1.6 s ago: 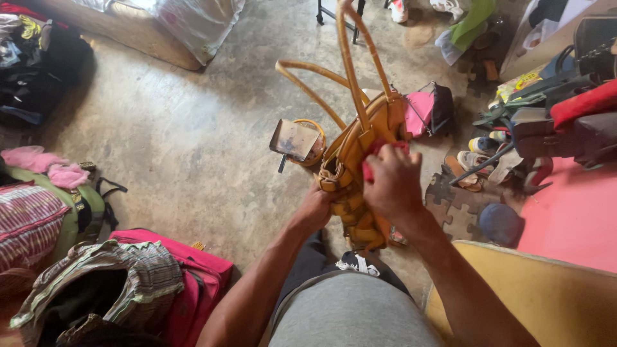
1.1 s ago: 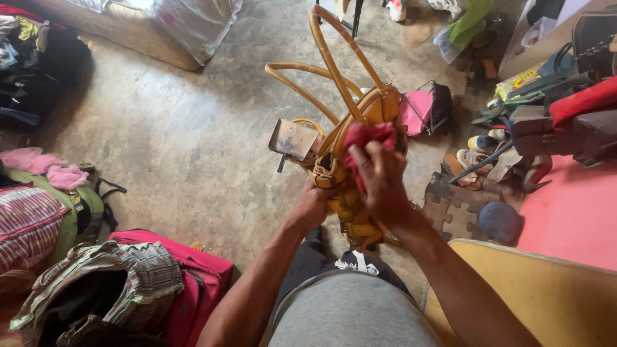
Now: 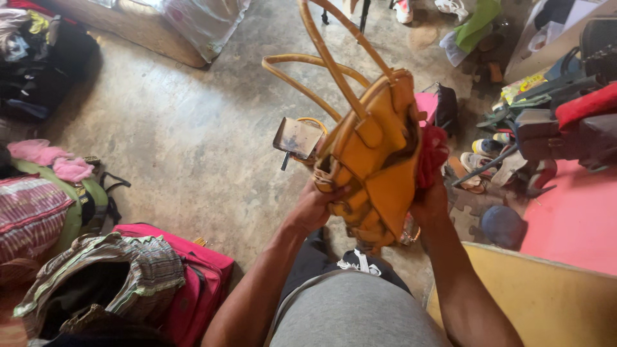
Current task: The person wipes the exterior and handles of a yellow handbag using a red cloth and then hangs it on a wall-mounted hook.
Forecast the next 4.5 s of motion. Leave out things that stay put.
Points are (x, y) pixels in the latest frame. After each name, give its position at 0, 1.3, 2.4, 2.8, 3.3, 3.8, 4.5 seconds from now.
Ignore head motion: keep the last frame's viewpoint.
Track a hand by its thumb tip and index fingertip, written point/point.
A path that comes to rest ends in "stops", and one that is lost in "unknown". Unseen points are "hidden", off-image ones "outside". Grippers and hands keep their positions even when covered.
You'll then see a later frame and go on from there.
yellow handbag: (374, 162) (349, 156) (167, 103) (137, 45) outside outside outside
red cloth: (431, 154) (374, 112) (137, 94) (91, 41) outside outside outside
left hand: (347, 189)/(347, 166) (330, 192)/(334, 184) (161, 137)/(166, 135) (128, 81)/(136, 82) outside outside outside
right hand: (440, 161)/(419, 151) (379, 124)/(378, 119) (137, 115)/(131, 97) (99, 63)/(93, 55) outside outside outside

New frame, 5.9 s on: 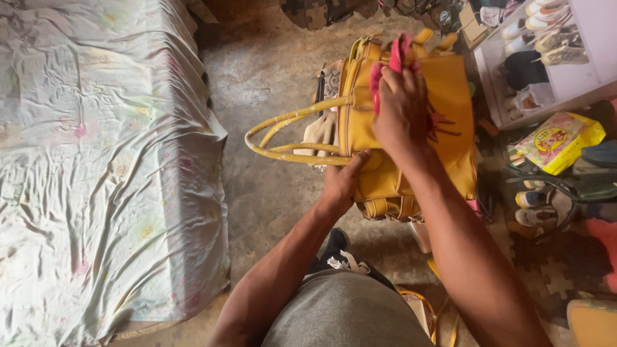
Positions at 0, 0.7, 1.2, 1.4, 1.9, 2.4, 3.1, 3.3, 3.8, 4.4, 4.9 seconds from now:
yellow handbag: (410, 130) (413, 133) (412, 137) (415, 136) (412, 135) (415, 133) (423, 133) (422, 129) (422, 125) (414, 128) (415, 132)
red cloth: (393, 69) (385, 74) (440, 74) (435, 80) (428, 96) (426, 107) (450, 99) (442, 113) (378, 147) (370, 157) (469, 151)
left hand: (366, 153)/(366, 146) (370, 159)/(369, 154) (366, 156)/(365, 149) (370, 152)/(368, 147) (365, 147)/(363, 141) (362, 137)/(365, 133) (380, 193)/(342, 144) (386, 205)/(349, 142) (379, 202)/(351, 136) (373, 201)/(345, 134) (374, 200)/(342, 138)
right hand: (380, 101)/(377, 71) (377, 85)/(381, 80) (453, 61)/(457, 61) (425, 89)/(441, 95) (430, 120)/(439, 118) (437, 126)/(442, 119) (455, 111)/(463, 105) (443, 138)/(454, 139) (383, 174)/(387, 151) (357, 172)/(364, 164) (470, 153)/(480, 140)

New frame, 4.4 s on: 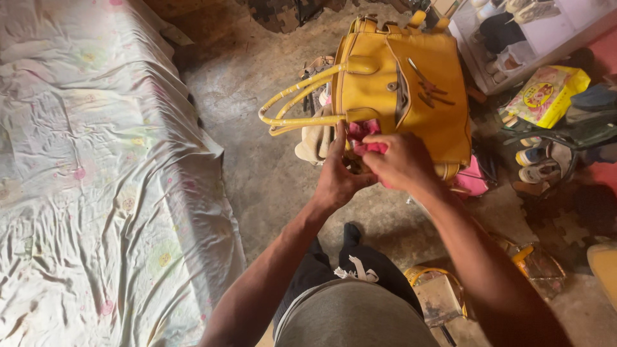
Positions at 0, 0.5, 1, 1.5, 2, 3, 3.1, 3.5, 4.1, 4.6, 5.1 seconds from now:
yellow handbag: (403, 101) (405, 104) (411, 104) (415, 95) (415, 102) (421, 109) (426, 111) (428, 101) stops
red cloth: (366, 137) (458, 114) (449, 107) (388, 144) (370, 152) (428, 125) (425, 119) (424, 129) (394, 107) (350, 125) (341, 128)
left hand: (378, 178)/(338, 121) (379, 177)/(336, 124) (387, 179)/(339, 127) (391, 170)/(364, 143) (386, 173)/(356, 142) (356, 144)/(368, 148) (332, 139)/(345, 146) (354, 109)/(345, 106) (336, 104)/(335, 90) (338, 112)/(341, 96) (328, 129)/(340, 125)
right hand: (358, 153)/(362, 145) (459, 115)/(466, 101) (448, 121)/(454, 95) (384, 171)/(382, 164) (368, 166)/(367, 147) (433, 117)/(439, 101) (432, 113)/(438, 96) (426, 124)/(432, 108) (423, 87)/(406, 72) (384, 121)/(361, 100) (362, 125)/(356, 127)

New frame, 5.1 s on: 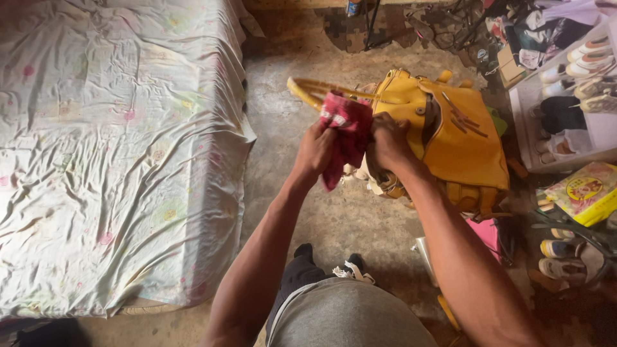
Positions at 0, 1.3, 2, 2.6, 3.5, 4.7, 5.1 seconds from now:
red cloth: (345, 133) (316, 100) (320, 108) (333, 137) (352, 134) (311, 109) (369, 104)
left hand: (332, 130)/(345, 130) (350, 130)/(369, 111) (367, 133)/(387, 132) (375, 147)/(382, 118) (375, 137)/(402, 102) (316, 113)/(338, 89) (369, 109)/(369, 105)
right hand: (369, 140)/(362, 141) (357, 140)/(357, 123) (371, 143)/(373, 136) (361, 151)/(367, 122) (374, 137)/(379, 129) (376, 150)/(376, 141) (372, 153)/(372, 141)

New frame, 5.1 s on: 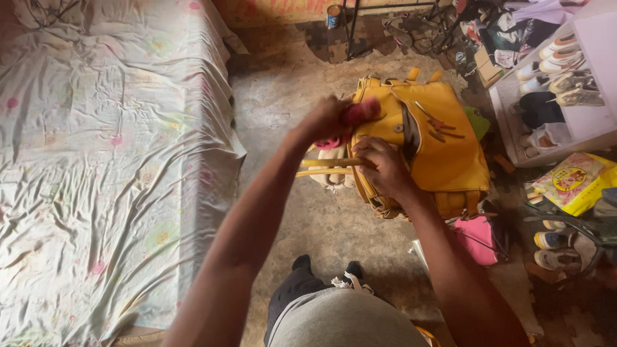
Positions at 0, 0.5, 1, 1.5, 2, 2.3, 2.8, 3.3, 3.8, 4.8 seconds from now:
yellow handbag: (422, 147) (431, 149) (433, 151) (430, 146) (428, 147) (429, 148) (435, 145) (429, 140) (426, 139) (423, 140)
red cloth: (353, 118) (368, 103) (370, 106) (292, 135) (287, 182) (307, 175) (367, 120) (383, 115) (355, 126) (338, 137)
left hand: (352, 123)/(353, 118) (371, 117)/(355, 122) (362, 115)/(363, 103) (296, 129)/(303, 132) (282, 163)/(293, 161) (302, 156)/(303, 153) (390, 134)/(384, 114) (386, 130)/(379, 129) (352, 134)/(351, 128) (356, 168)/(345, 147)
right hand: (358, 167)/(357, 155) (375, 140)/(372, 118) (360, 122)/(365, 116) (360, 121)/(365, 113) (357, 123)/(361, 116) (358, 125)/(360, 117) (419, 105)/(399, 108) (368, 170)/(370, 166) (350, 176)/(341, 166) (353, 166)/(354, 149)

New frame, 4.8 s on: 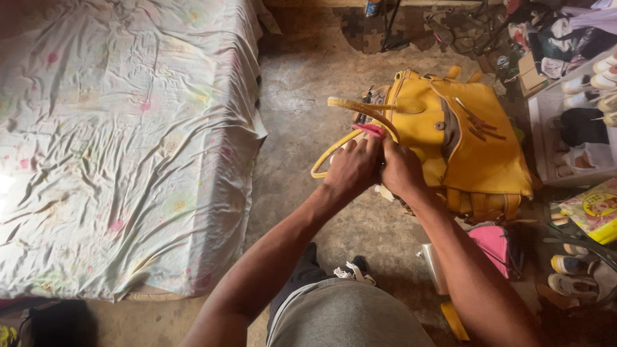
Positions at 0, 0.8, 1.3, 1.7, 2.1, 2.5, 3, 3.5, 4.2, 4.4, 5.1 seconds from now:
yellow handbag: (457, 145) (462, 144) (463, 143) (462, 142) (466, 146) (462, 145) (455, 141) (456, 134) (446, 128) (451, 127) (449, 133)
red cloth: (368, 130) (367, 148) (317, 133) (367, 140) (318, 164) (265, 131) (425, 134) (420, 136) (408, 128) (411, 133) (405, 152)
left hand: (382, 164)/(374, 141) (357, 166)/(354, 159) (323, 121)/(318, 112) (376, 120)/(383, 134) (328, 157)/(329, 155) (254, 115)/(250, 106) (431, 134)/(410, 119) (387, 140)/(404, 120) (381, 148)/(401, 157) (385, 136)/(410, 140) (390, 138)/(405, 138)
right hand: (378, 161)/(382, 144) (373, 165)/(380, 158) (377, 170)/(374, 158) (378, 170)/(373, 158) (377, 167)/(380, 158) (370, 172)/(373, 161) (388, 178)/(386, 174) (397, 172)/(428, 139) (394, 147)/(415, 126) (392, 155)/(405, 148) (398, 161)/(402, 144)

